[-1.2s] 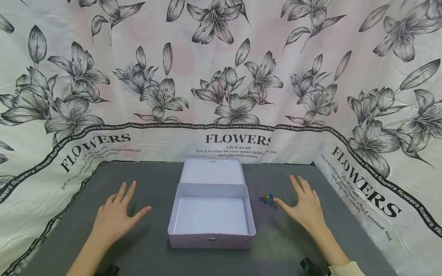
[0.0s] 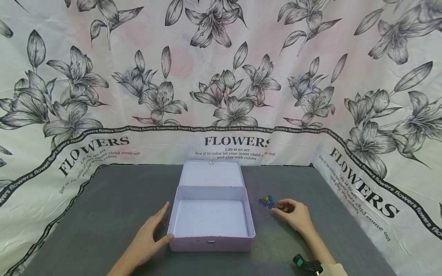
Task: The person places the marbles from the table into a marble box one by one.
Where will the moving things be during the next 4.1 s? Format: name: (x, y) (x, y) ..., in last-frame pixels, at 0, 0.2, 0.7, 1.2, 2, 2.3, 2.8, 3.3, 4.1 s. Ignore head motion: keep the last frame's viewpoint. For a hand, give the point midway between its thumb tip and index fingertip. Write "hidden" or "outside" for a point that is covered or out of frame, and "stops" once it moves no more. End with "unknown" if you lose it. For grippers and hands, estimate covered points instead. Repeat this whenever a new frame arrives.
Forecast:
gray-green glass marble: (274, 209) (274, 209) (274, 209) (273, 207) (273, 207) (273, 203) (266, 196) (257, 182) (229, 182)
right hand: (277, 205) (277, 206) (277, 208) (276, 207) (276, 206) (276, 203) (271, 195) (260, 181) (233, 181)

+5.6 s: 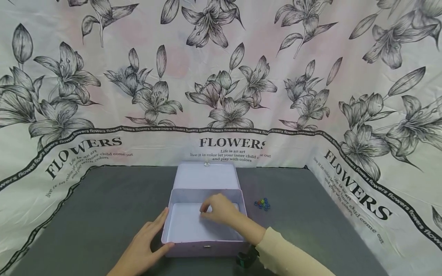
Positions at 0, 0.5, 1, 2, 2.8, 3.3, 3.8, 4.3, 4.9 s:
gray-green glass marble: (202, 213) (199, 218) (195, 243) stops
right hand: (205, 213) (205, 217) (207, 202) (250, 191) (269, 200) (270, 204) (272, 205) (271, 207) (266, 209)

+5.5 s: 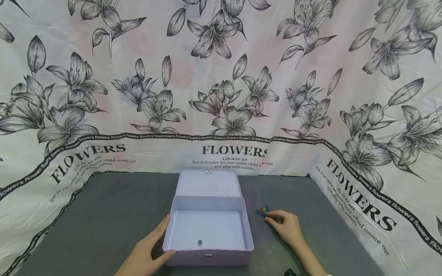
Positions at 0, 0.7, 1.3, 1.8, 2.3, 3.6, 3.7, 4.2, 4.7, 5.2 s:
blue glass marble: (265, 217) (266, 212) (265, 205) (264, 193) (257, 189) (219, 193) (217, 193) (209, 193) (205, 199) (204, 213)
right hand: (268, 217) (269, 212) (268, 205) (266, 193) (260, 189) (222, 193) (220, 194) (212, 193) (208, 199) (208, 212)

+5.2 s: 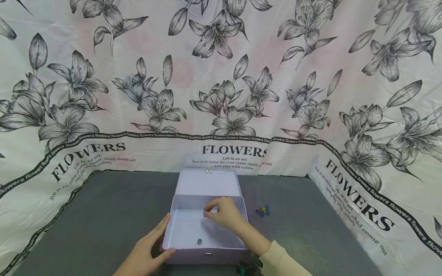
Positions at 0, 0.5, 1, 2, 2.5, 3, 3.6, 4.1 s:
blue glass marble: (204, 212) (205, 224) (204, 224) (199, 223) stops
right hand: (208, 212) (209, 222) (208, 223) (225, 203) (251, 193) (265, 197) (267, 209) (265, 212)

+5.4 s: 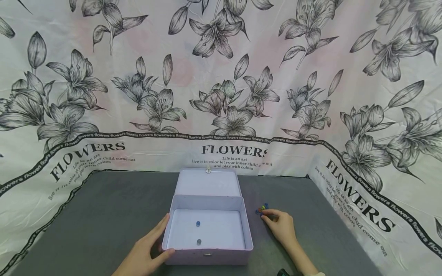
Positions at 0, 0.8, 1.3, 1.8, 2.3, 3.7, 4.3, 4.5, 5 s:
blue glass marble: (261, 214) (260, 209) (257, 199) (257, 191) (244, 193) (204, 194) (204, 208) (205, 212) (206, 221)
right hand: (264, 213) (262, 208) (260, 199) (260, 191) (247, 191) (207, 193) (207, 207) (207, 211) (209, 220)

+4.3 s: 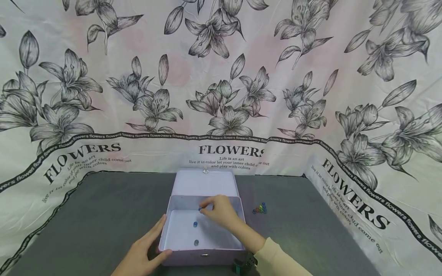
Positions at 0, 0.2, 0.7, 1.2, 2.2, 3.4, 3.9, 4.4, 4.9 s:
blue glass marble: (200, 208) (202, 213) (203, 222) (195, 236) (195, 236) hidden hidden hidden hidden
right hand: (204, 207) (205, 211) (206, 220) (206, 214) (230, 200) (267, 206) stops

